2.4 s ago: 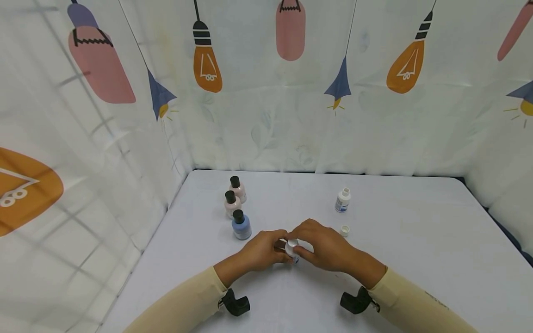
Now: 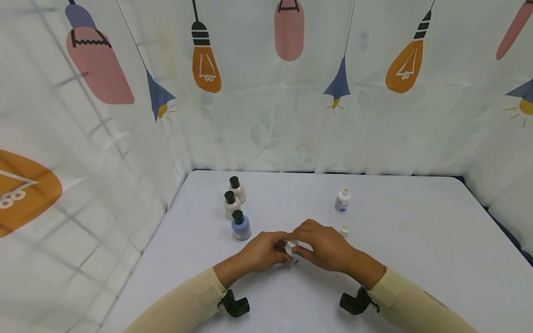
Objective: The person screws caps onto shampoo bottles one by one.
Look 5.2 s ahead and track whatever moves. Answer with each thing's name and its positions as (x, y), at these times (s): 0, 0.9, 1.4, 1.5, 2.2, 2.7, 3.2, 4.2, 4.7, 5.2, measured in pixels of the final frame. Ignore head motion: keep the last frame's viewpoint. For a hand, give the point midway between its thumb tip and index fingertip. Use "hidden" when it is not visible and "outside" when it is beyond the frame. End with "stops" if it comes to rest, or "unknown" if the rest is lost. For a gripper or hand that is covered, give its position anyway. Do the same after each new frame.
small white bottle with blue label: (292, 254) (289, 234) (289, 226) (288, 224) (286, 219) (287, 217) stops
white screw cap: (292, 244) (286, 223) (284, 214) (284, 213) (281, 208) stops
left hand: (286, 256) (281, 234) (279, 224) (278, 223) (275, 217) (276, 215) (288, 206) (310, 199) (320, 200) (325, 202)
right hand: (280, 248) (311, 243) (322, 242) (323, 242) (328, 242) (333, 241) (336, 240) (341, 239) stops

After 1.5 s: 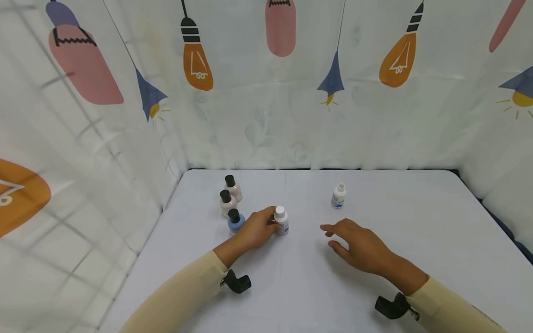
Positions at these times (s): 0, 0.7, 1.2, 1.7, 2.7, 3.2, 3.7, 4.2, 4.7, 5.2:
left hand: (274, 221) (271, 215) (272, 213) (284, 204) (306, 197) (316, 197) (321, 199) (325, 197) (330, 196) (331, 196)
right hand: (319, 239) (324, 239) (329, 238) (332, 237) (337, 235) (339, 233) (337, 233) (341, 233) stops

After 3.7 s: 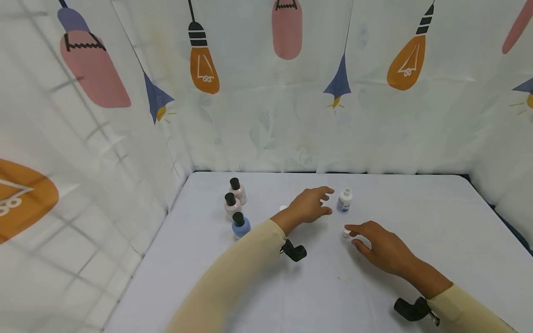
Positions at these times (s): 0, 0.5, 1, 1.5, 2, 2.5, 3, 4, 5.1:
small white bottle with blue label: (344, 202) (344, 202) (344, 202) (345, 200) (345, 199) (343, 201) (340, 203) (335, 230) (330, 254)
left hand: (327, 202) (331, 201) (336, 200) (337, 200) (342, 198) (338, 198) (335, 203) (331, 231) (324, 256)

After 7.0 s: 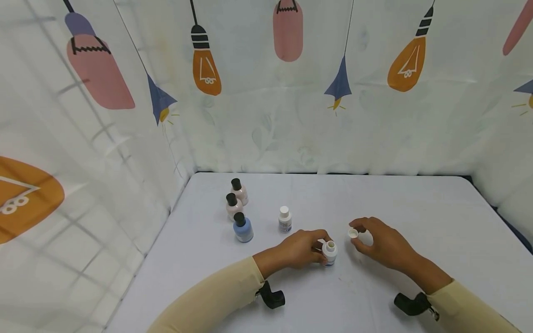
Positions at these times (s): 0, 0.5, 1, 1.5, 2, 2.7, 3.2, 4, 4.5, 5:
white screw cap: (352, 233) (351, 237) (349, 238) (348, 238) (345, 241) (340, 242) (334, 243) stops
right hand: (346, 237) (346, 243) (343, 244) (343, 243) (340, 247) (334, 248) (328, 247) (325, 251) (322, 248) (325, 251)

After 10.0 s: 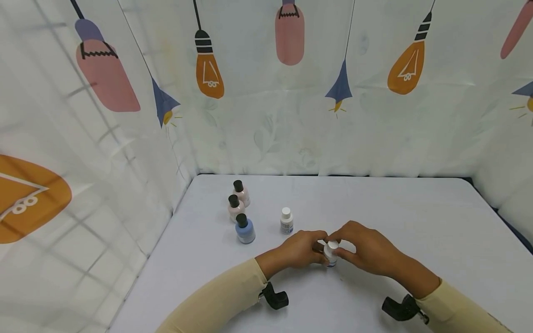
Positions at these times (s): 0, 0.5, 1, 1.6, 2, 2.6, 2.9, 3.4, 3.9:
small white bottle with blue label: (331, 256) (330, 256) (330, 256) (331, 256) (330, 257) (331, 256) (331, 256) (332, 247) (334, 234)
white screw cap: (333, 245) (333, 245) (333, 245) (333, 245) (333, 245) (332, 245) (333, 244) (334, 236) (336, 222)
left hand: (323, 259) (324, 257) (324, 259) (324, 258) (324, 259) (323, 259) (323, 258) (326, 247) (329, 232)
right hand: (325, 251) (323, 250) (324, 251) (323, 251) (324, 251) (324, 251) (324, 251) (337, 238) (344, 235)

